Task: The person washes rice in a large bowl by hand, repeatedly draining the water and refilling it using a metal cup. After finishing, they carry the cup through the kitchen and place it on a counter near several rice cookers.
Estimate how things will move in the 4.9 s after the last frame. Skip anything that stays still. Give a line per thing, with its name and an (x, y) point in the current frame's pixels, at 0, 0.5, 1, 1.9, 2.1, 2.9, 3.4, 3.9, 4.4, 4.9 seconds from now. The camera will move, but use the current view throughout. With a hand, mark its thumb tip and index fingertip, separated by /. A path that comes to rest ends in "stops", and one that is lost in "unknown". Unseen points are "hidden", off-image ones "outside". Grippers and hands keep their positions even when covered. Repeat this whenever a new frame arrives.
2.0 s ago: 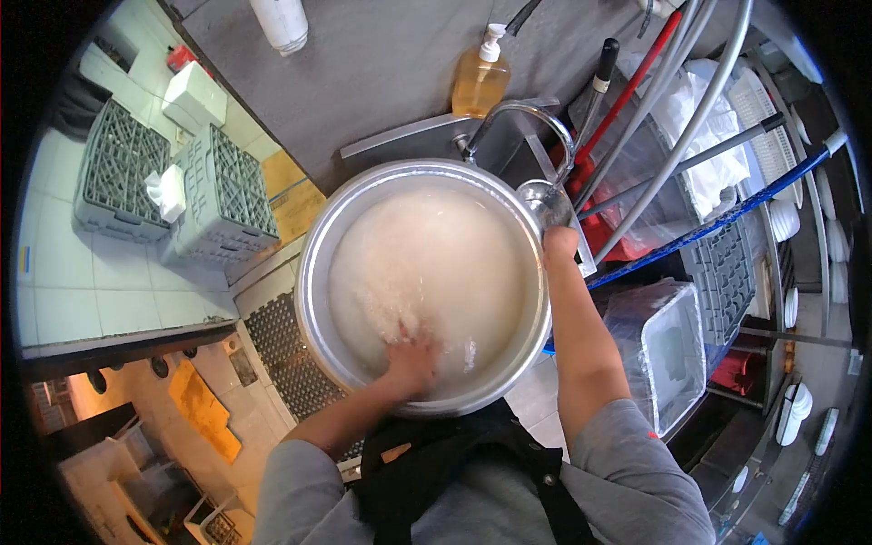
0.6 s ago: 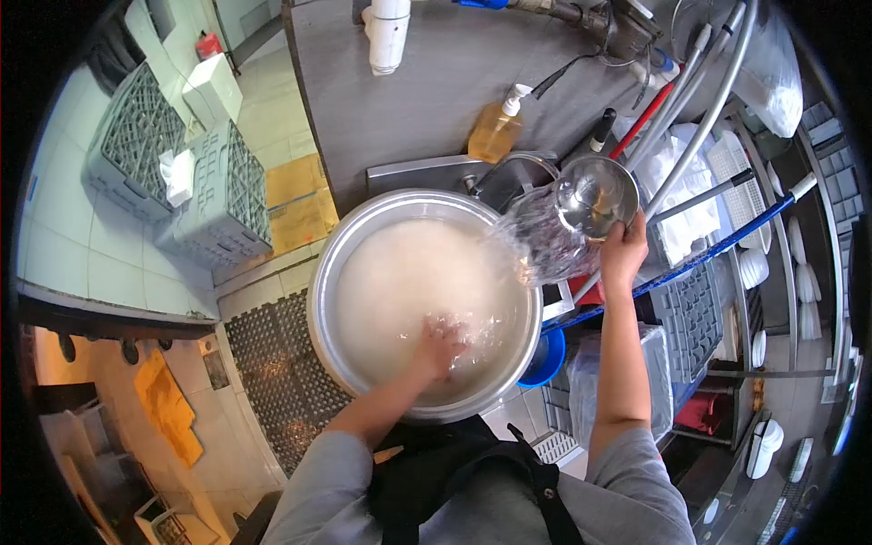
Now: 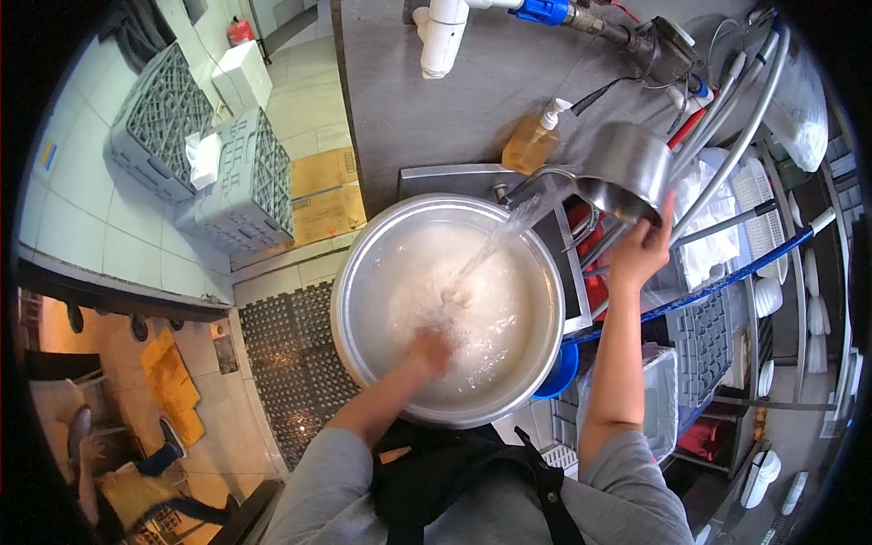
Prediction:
metal cup: (627, 173) (574, 252) (564, 250) stops
left hand: (453, 370)/(461, 339) (472, 356)/(478, 338) (425, 287)/(424, 263) (484, 368)/(481, 350) (489, 385)/(497, 366) (496, 306)/(499, 279) (469, 387)/(483, 374) (379, 347)/(374, 348) (406, 245)/(415, 222) (440, 321)/(437, 312)
right hand: (646, 223)/(667, 198) (571, 273)/(569, 273) (566, 266)/(564, 274) stops

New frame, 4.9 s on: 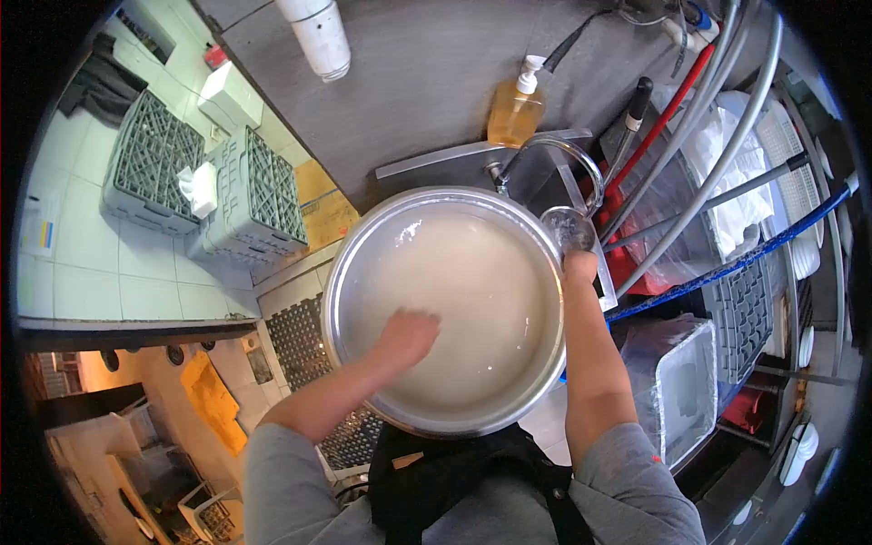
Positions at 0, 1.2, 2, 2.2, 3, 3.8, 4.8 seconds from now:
metal cup: (567, 232) (566, 232) (575, 233) (591, 243) (606, 205) (638, 233) (575, 233)
left hand: (430, 333)/(428, 322) (421, 283)/(420, 260) (464, 389)/(470, 361) (472, 408)/(482, 388) (463, 383)/(478, 346) (484, 387)/(501, 355) (418, 306)/(413, 273)
right hand: (572, 247)/(572, 256) (573, 252)/(578, 254) (580, 255)/(578, 255) (596, 266)/(595, 259) (620, 248)/(645, 220) (624, 260)/(638, 246) (576, 256)/(583, 260)

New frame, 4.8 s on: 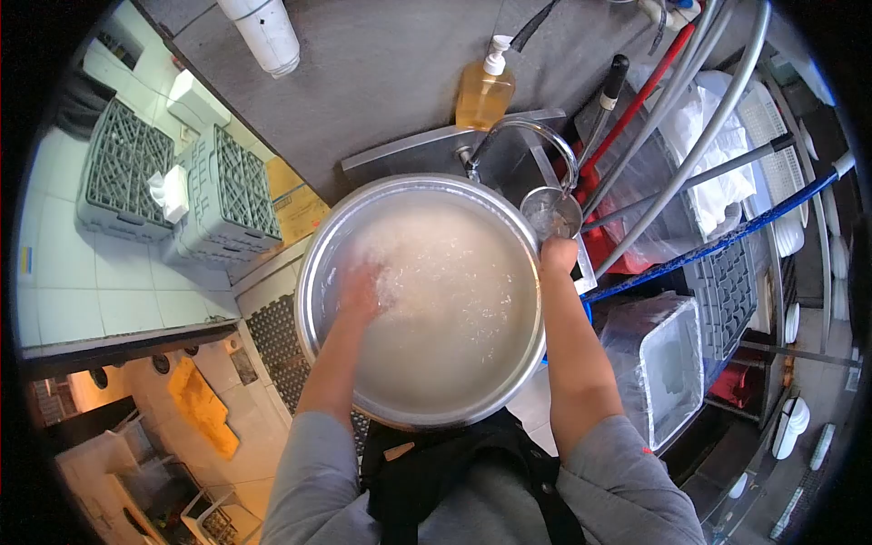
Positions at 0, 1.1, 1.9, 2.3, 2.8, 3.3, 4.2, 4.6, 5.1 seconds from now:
left hand: (392, 298)/(385, 264) (409, 381)/(406, 364) (388, 384)/(380, 373) (460, 374)/(454, 371) (428, 300)/(412, 274) (495, 370)/(501, 358) (306, 328)/(291, 318) (306, 330)/(291, 323) (306, 332)/(293, 328)

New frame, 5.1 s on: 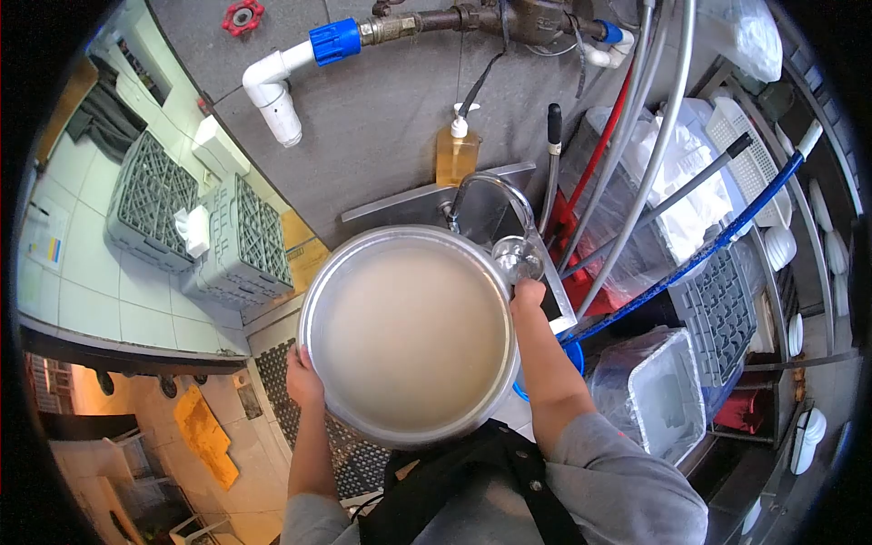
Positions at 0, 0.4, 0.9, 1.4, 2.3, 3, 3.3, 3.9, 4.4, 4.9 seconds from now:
metal cup: (516, 260) (552, 263) (543, 223) (430, 170) (302, 356) (304, 364) (302, 365) (270, 363) (205, 362) (201, 333)
left hand: (303, 349)/(293, 347) (301, 350)/(292, 348) (300, 352)/(290, 346) (300, 353)/(287, 345) (283, 369)/(284, 366) (292, 376)/(285, 376) (289, 379)/(288, 376) (262, 378)/(269, 370) (200, 374)/(211, 372) (194, 342)/(205, 345)
right hand: (521, 280)/(521, 280) (553, 284)/(555, 280) (550, 264)/(579, 241) (473, 246)/(500, 193) (466, 232)/(471, 229) (455, 219)/(456, 229) (474, 217)/(478, 203) (401, 310)/(408, 289) (354, 379)/(355, 358) (432, 336)/(446, 322)

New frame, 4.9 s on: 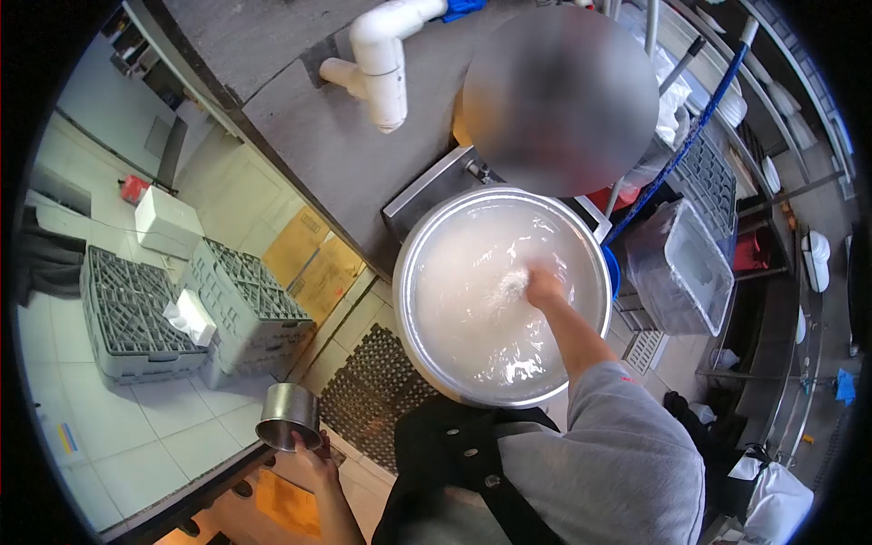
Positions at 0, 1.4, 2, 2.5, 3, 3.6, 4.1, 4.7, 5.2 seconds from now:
metal cup: (290, 417) outside outside outside outside outside outside outside outside
left hand: (291, 433)/(300, 427) outside outside outside outside outside outside outside outside
right hand: (527, 286)/(529, 268) (255, 424)/(245, 423) (270, 472)/(266, 465) (269, 534)/(268, 529) outside outside outside outside outside

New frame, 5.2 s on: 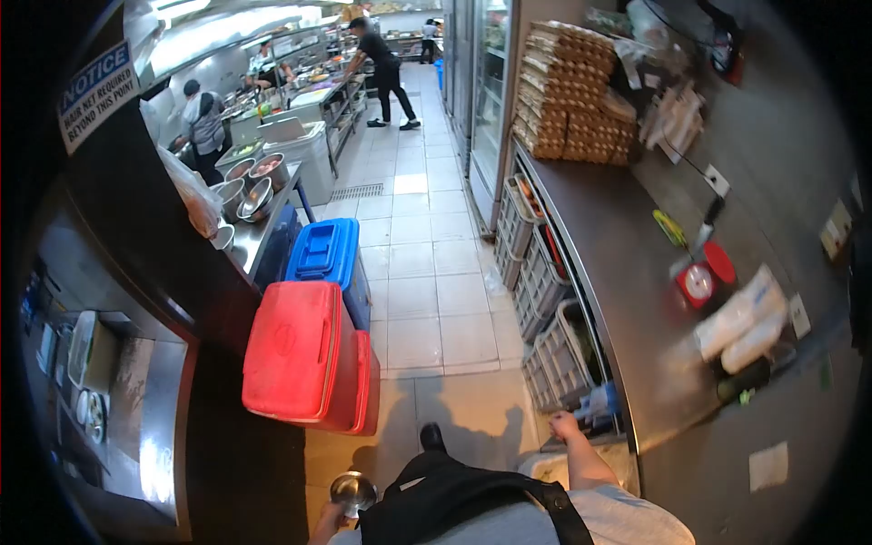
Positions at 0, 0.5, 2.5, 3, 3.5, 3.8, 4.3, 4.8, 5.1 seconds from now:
metal cup: (353, 493) hidden hidden (376, 106) (376, 98) (376, 95) (391, 83) (391, 79) (396, 72)
left hand: (347, 502)/(346, 506) (349, 347)/(345, 353) unknown
right hand: (549, 422)/(551, 422) (540, 362)/(546, 365) unknown

